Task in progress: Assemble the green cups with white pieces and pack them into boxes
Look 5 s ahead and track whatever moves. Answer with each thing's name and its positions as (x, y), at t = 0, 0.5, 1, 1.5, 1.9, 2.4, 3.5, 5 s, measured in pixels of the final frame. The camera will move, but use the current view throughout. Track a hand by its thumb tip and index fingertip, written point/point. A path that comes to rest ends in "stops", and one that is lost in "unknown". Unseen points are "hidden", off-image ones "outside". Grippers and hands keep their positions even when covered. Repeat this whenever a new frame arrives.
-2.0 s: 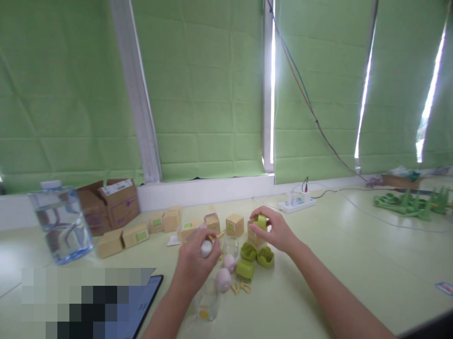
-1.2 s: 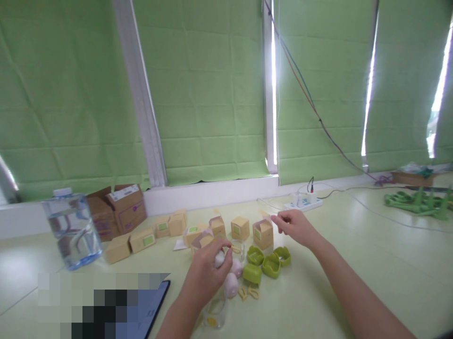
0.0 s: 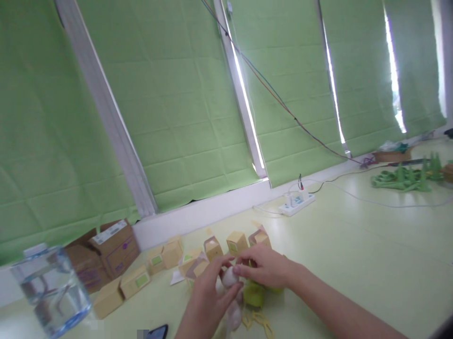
white egg-shaped piece: (229, 277) (222, 295) (215, 312) stops
small tan box with green label: (237, 243) (237, 243) (234, 244) (222, 276) (224, 274) (216, 276) (220, 281) (200, 268)
left hand: (235, 283)/(234, 261) (225, 283)/(225, 284) (217, 276)/(220, 284) (226, 284)/(219, 257) (224, 287)/(224, 256) (224, 282)/(217, 254) (228, 286)/(224, 258) (208, 269)/(200, 253)
right hand: (236, 269)/(243, 275) (240, 264)/(250, 275) (231, 245)/(229, 241) (225, 259)/(223, 252) (234, 262)/(229, 257) (249, 253)/(233, 241) (236, 263)/(235, 267) (248, 230)/(250, 239)

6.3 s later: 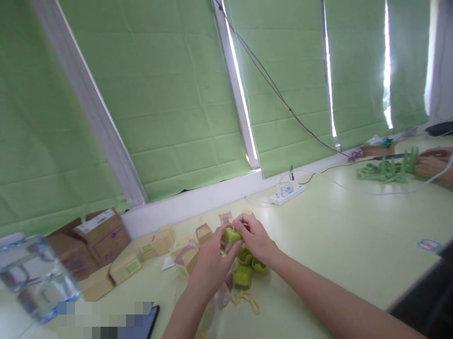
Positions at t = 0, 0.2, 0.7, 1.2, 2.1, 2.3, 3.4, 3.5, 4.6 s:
green plastic cup: (233, 235) (240, 224) (230, 235) (227, 244) (230, 248) (229, 249) (223, 255) (222, 251) (242, 236)
clear plastic cup: (227, 245) (227, 245) (215, 255) (213, 267) (210, 267) (209, 267) (202, 268) stops
white egg-shaped piece: hidden (236, 230) (227, 244) (221, 253) (222, 248) (223, 250) (211, 255) (211, 256) (227, 236)
left hand: (238, 242)/(231, 227) (235, 254)/(230, 236) (232, 251)/(223, 241) (222, 261)/(221, 248) (223, 258)/(220, 241) (225, 259)/(222, 244) (216, 259)/(214, 251) (214, 258)/(214, 251) (201, 248)/(208, 250)
right hand: (234, 221)/(234, 230) (244, 211)/(241, 219) (233, 225)/(234, 232) (221, 248)/(217, 242) (226, 239)/(218, 237) (225, 244)/(217, 241) (219, 254)/(212, 246) (218, 264)/(213, 245) (228, 246)/(228, 231)

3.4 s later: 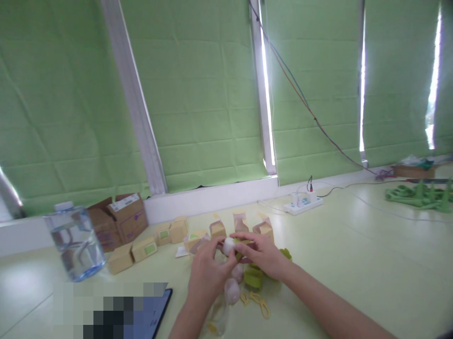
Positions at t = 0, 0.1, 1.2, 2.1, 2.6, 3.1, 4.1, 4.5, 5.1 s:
green plastic cup: (240, 249) (239, 245) (259, 234) (254, 279) (247, 257) (235, 236) (231, 247) stops
clear plastic cup: (221, 256) (218, 255) (220, 258) (198, 283) (198, 283) hidden hidden hidden hidden
white egg-shaped piece: (229, 246) (229, 247) (245, 231) (245, 293) (235, 261) (227, 262) hidden hidden hidden
left hand: (232, 251)/(230, 244) (230, 250)/(230, 244) (220, 237)/(225, 242) unknown
right hand: (237, 247)/(229, 238) (235, 256)/(230, 238) (245, 241)/(245, 227) (251, 309)/(243, 289) (239, 275)/(237, 258) (230, 242)/(227, 235) (236, 246)/(237, 250) (231, 245)/(234, 248) (233, 251)/(233, 251)

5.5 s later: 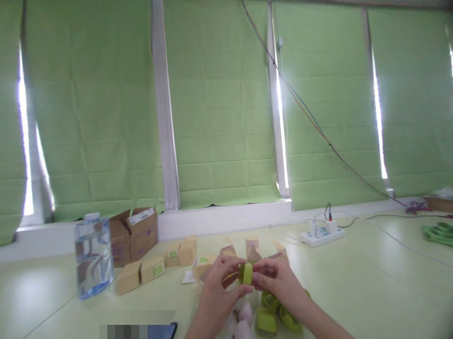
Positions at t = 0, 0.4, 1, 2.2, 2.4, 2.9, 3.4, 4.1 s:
green plastic cup: (246, 274) (247, 274) (252, 276) outside (303, 333) stops
left hand: (251, 289)/(246, 265) (252, 289)/(248, 265) (246, 279)/(250, 261) (255, 295)/(259, 296) (260, 301)/(263, 303) (247, 286)/(251, 296) (252, 292)/(255, 300) (250, 285)/(253, 284)
right hand: (252, 276)/(251, 273) (252, 276)/(254, 275) (251, 292)/(244, 267) outside outside/(299, 331) (257, 310)/(257, 304) (258, 307)/(259, 312) (252, 276)/(251, 273)

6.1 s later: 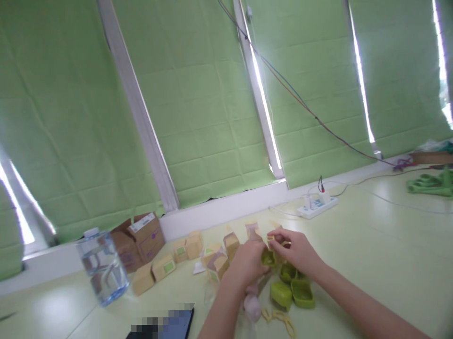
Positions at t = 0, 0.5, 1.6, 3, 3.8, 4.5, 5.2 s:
green plastic cup: hidden (240, 253) (251, 259) (251, 255) (251, 256) (257, 262) (253, 265)
small yellow pin: (270, 240) (247, 247) hidden hidden hidden hidden hidden
right hand: (271, 241)/(268, 238) (250, 250)/(244, 246) (253, 263)/(251, 264) (253, 259)/(250, 257) (253, 255)/(253, 253) (250, 275)/(244, 262) (250, 278)/(242, 264)

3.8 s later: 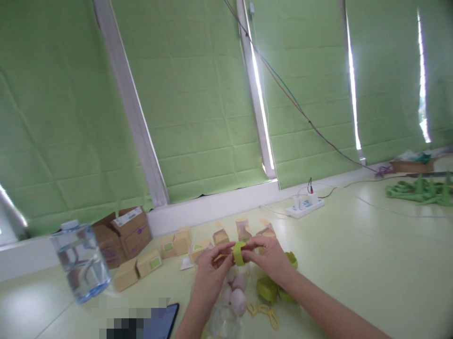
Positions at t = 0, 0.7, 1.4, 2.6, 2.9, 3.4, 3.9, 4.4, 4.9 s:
green plastic cup: (239, 253) (245, 260) (241, 262) (226, 248) (227, 250) (231, 253) (233, 255) stops
clear plastic cup: hidden hidden hidden (242, 259) (244, 255) (248, 244) (246, 246) (245, 251) (246, 251)
left hand: (236, 255)/(235, 245) (234, 263)/(239, 257) (228, 262)/(229, 264) (228, 259)/(226, 240) (229, 260)/(229, 240) (230, 264)/(232, 242) (234, 265)/(234, 244) (232, 266)/(236, 242) (234, 267)/(238, 241)
right hand: (241, 252)/(241, 251) (238, 272)/(232, 259) (237, 276)/(230, 261) (249, 271)/(245, 268) (247, 262)/(245, 255) (246, 245)/(243, 236) (242, 253)/(243, 228) (244, 245)/(240, 242) (244, 245)/(239, 245)

